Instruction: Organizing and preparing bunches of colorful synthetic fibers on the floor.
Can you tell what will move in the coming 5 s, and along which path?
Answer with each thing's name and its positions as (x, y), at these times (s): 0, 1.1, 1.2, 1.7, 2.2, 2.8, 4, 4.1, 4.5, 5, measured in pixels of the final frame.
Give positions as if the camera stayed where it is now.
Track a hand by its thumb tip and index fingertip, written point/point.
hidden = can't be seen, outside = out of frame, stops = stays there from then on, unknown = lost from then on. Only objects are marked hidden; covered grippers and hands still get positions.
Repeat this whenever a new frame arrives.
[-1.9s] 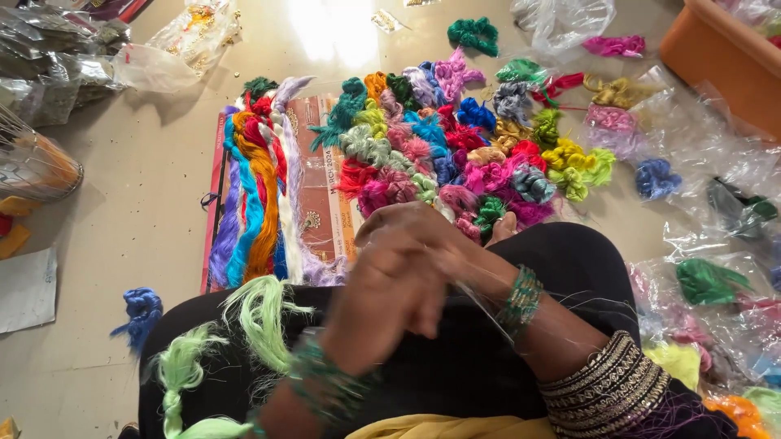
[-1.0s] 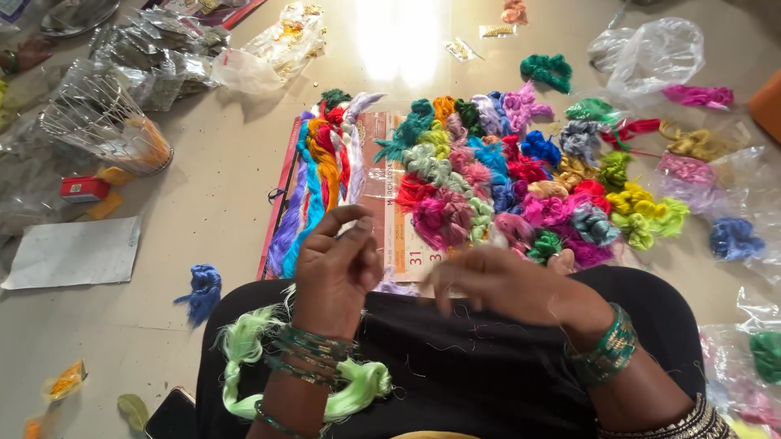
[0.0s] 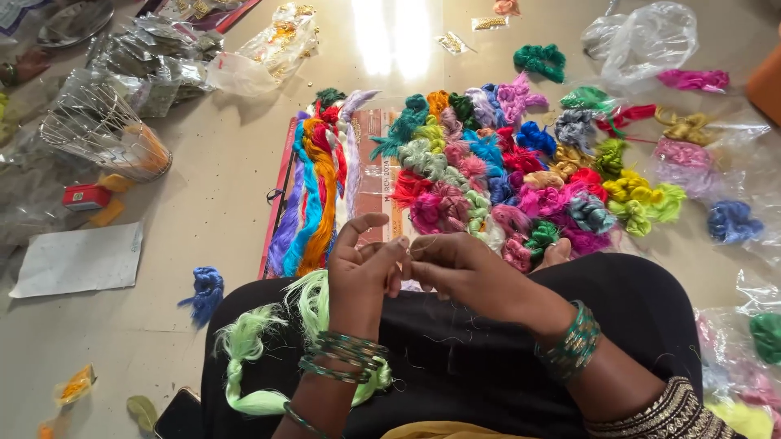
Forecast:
thin wisp of pale green fibers: (408, 254) (411, 274) (421, 269) (469, 243) (460, 326) hidden (405, 258) (405, 258) (399, 251) (412, 244)
left hand: (400, 240)/(387, 220) (423, 359)/(434, 261) (459, 376)/(478, 267) (462, 287)/(465, 312) (407, 254)/(414, 279) (393, 243)/(396, 237) (398, 257)/(398, 254) (399, 257)/(398, 252) (386, 254)/(403, 255) (406, 253)/(402, 237)
right hand: (409, 270)/(402, 280) (413, 278)/(392, 295) (426, 259)/(403, 278) (471, 203)/(442, 223) (443, 243)/(427, 271) (427, 233)/(399, 219) (412, 262)/(413, 261) (408, 269)/(417, 271) (413, 264)/(400, 262) (421, 256)/(421, 248)

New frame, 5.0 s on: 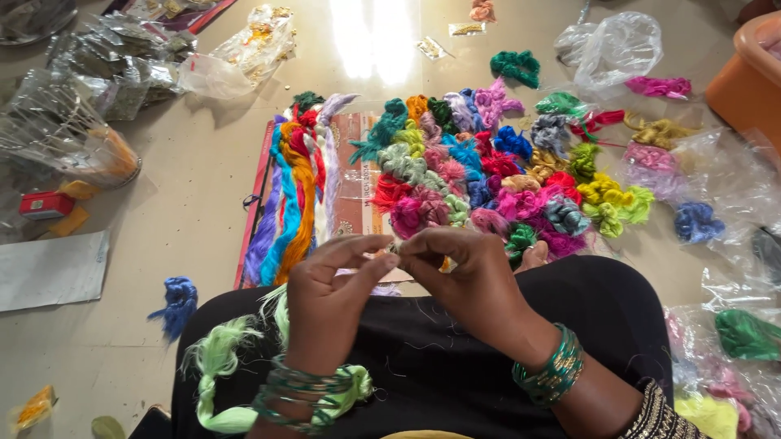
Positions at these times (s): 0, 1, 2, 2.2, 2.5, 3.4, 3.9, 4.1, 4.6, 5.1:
light green fiber bunch: (238, 420) (238, 420) (238, 420) (238, 420) (238, 420) (170, 414) (322, 352) (367, 323) (348, 357) (302, 330)
left hand: (387, 258)/(383, 241) (385, 266)/(395, 257) (204, 294)/(210, 281) (181, 336)/(188, 325) (202, 379)/(199, 376) (245, 309)/(238, 293) (272, 295)/(276, 255) (235, 291)/(240, 263) (277, 327)/(287, 314) (199, 287)/(214, 271)
right hand: (402, 260)/(402, 253) (429, 253)/(416, 246) (529, 281)/(533, 236) (470, 374)/(453, 348) (440, 343)/(426, 326) (512, 271)/(507, 213) (377, 349)/(360, 322) (486, 311)/(466, 310) (638, 261)/(647, 236) (351, 334)/(341, 280)

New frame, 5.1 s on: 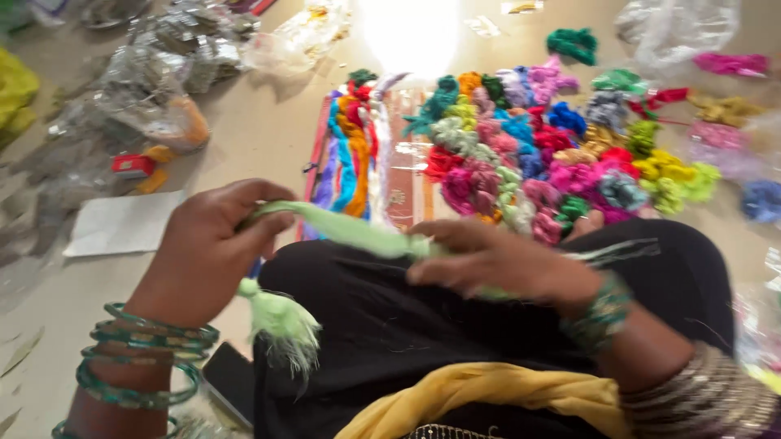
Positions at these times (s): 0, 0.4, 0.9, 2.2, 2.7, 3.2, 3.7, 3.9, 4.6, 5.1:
light green fiber bunch: (403, 245) (361, 263) (390, 256) (400, 201) (439, 204) (477, 197) (579, 250) (608, 254) (608, 272) (589, 285)
left hand: (292, 221)/(302, 210) (265, 310)/(271, 307) (387, 267)/(380, 254) (389, 191)/(400, 194) (439, 190)/(431, 176) (462, 197)/(454, 210) (581, 258)/(564, 258) (612, 261)/(588, 251) (617, 282)/(588, 272) (614, 289)/(582, 279)
right hand: (421, 275)/(407, 231) (448, 225)/(435, 236) (457, 216)/(443, 224) (488, 193)/(487, 190) (467, 210)/(458, 177) (508, 195)/(497, 215) outside (654, 279)/(678, 213) (746, 294)/(760, 233) outside

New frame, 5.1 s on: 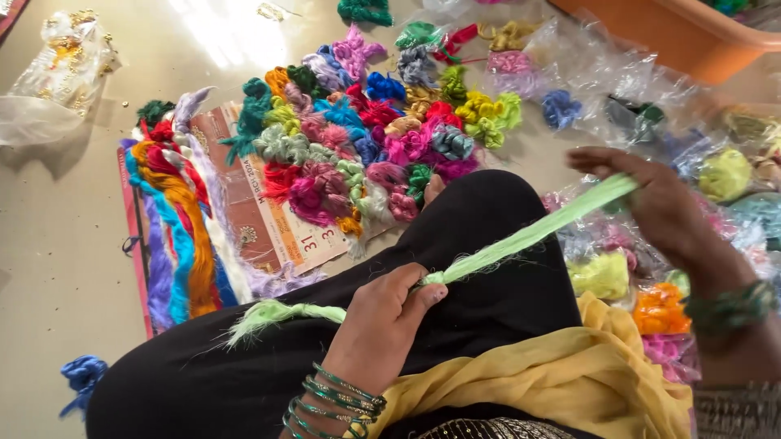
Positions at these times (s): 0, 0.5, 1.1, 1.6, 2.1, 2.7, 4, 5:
light green fiber bunch: (436, 278) (425, 283) (426, 292) (421, 296) (424, 306) (418, 295) stops
left hand: (443, 286)/(420, 282) (429, 292)/(411, 282) (432, 301)/(408, 303) (428, 306)/(410, 307) (433, 316)/(413, 315) (426, 306)/(410, 305) (423, 317)/(405, 321) (418, 307)/(408, 318)
right hand: (600, 179)/(572, 163) (488, 264)/(449, 225) (524, 269)/(500, 212) (614, 199)/(589, 159) (486, 280)/(433, 239) (516, 254)/(489, 203) (538, 253)/(505, 240) (517, 277)/(510, 256)

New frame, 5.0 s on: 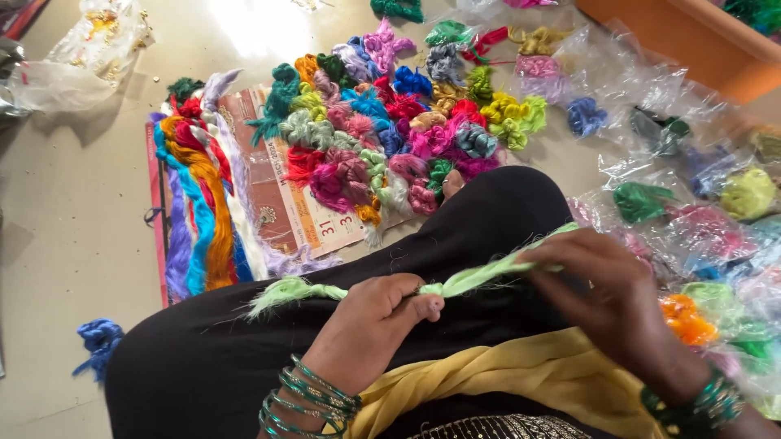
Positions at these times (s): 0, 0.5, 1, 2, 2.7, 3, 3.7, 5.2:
light green fiber bunch: (432, 290) (429, 293) (432, 304) (432, 305) (429, 302) (438, 311) (427, 300) (426, 314)
left hand: (437, 299)/(424, 310) (436, 300)/(424, 315) (437, 316)/(424, 326) (434, 315)/(426, 331) (427, 314)/(421, 327) (434, 323)/(434, 335) (429, 311)/(427, 328) (424, 326)/(420, 347)
right hand: (536, 279)/(531, 256) (632, 235)/(628, 216) (501, 294)/(446, 247) (510, 286)/(480, 260) (451, 305)/(423, 247) (472, 307)/(451, 300) (482, 312)/(450, 253) (440, 337)/(423, 321)

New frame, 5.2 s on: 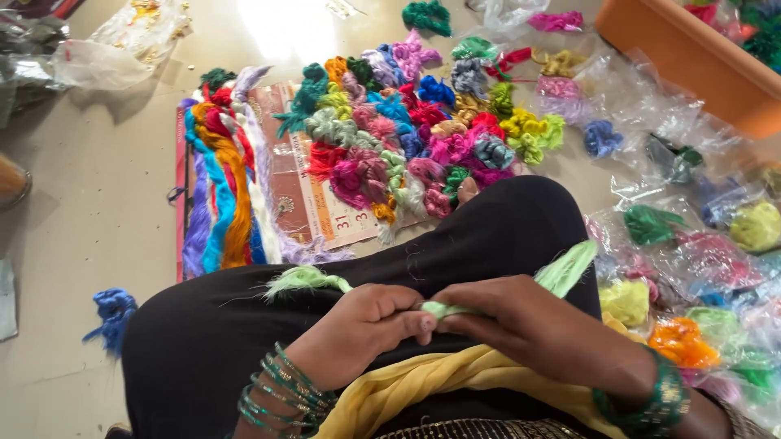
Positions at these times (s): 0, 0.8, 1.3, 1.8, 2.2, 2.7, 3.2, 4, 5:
light green fiber bunch: (433, 309) (324, 385) (366, 362) (365, 327) (370, 342) (392, 359) (374, 349) (370, 343) (387, 339)
left hand: (431, 320)/(425, 342) outside/(243, 345) (380, 418)/(381, 413) (344, 307)/(375, 294) (373, 349)/(391, 369) (383, 381)/(393, 415) (356, 364)/(368, 405) (366, 375)/(391, 371) (370, 343)/(377, 315)
right hand: (446, 330)/(430, 315) (422, 333)/(402, 313) (468, 305)/(441, 283) (438, 385)/(412, 363) (425, 339)/(390, 318) (438, 372)/(418, 377) (402, 379)/(374, 358) (411, 368)/(394, 356) (420, 326)/(416, 348)

